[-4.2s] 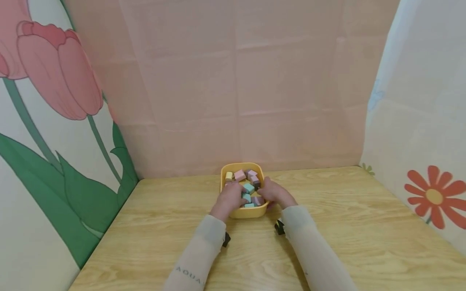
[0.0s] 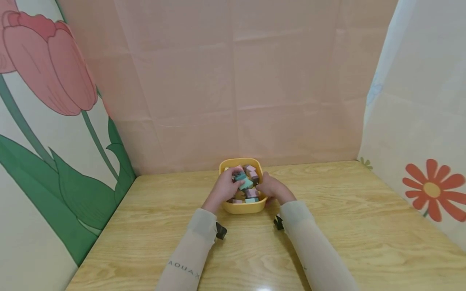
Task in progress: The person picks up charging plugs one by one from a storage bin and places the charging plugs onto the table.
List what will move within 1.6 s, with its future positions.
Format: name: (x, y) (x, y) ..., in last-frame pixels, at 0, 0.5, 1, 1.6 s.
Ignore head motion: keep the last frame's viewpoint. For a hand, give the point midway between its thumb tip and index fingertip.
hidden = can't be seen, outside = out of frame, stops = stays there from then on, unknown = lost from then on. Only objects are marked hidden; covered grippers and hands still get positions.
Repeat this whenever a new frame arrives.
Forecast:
teal charging plug: (240, 177) (231, 173) (209, 173) (209, 186)
left hand: (255, 176) (243, 170) (222, 170) (220, 182)

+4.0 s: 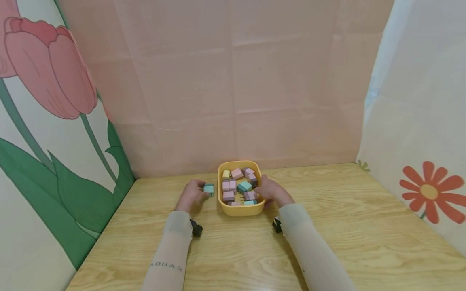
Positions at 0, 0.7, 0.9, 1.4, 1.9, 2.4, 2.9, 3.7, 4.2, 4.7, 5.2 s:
left hand: (219, 188) (222, 172) (229, 171) (254, 189) (256, 201) (256, 205) (253, 205) (256, 205) (258, 205) (261, 203) (262, 202)

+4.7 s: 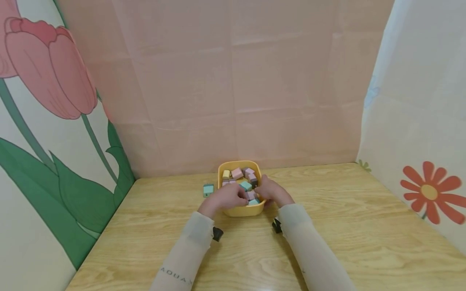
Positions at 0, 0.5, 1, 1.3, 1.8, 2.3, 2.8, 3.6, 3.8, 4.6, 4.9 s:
lilac charging plug: hidden hidden (245, 201) (245, 201) (244, 200) (245, 198) (241, 192) (208, 176) (204, 178) (193, 185) (194, 189)
left hand: (260, 202) (261, 202) (261, 201) (261, 201) (261, 199) (261, 197) (258, 192) (226, 177) (221, 179) (208, 185) (208, 187)

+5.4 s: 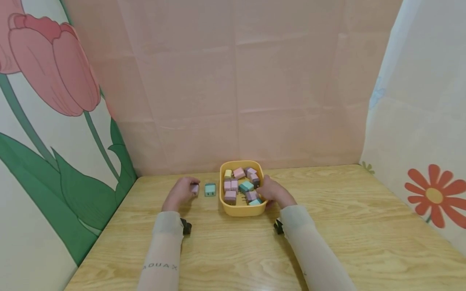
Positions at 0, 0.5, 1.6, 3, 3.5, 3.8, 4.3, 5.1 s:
left hand: (209, 186) (210, 188) (210, 188) (237, 178) (251, 189) (250, 193) stops

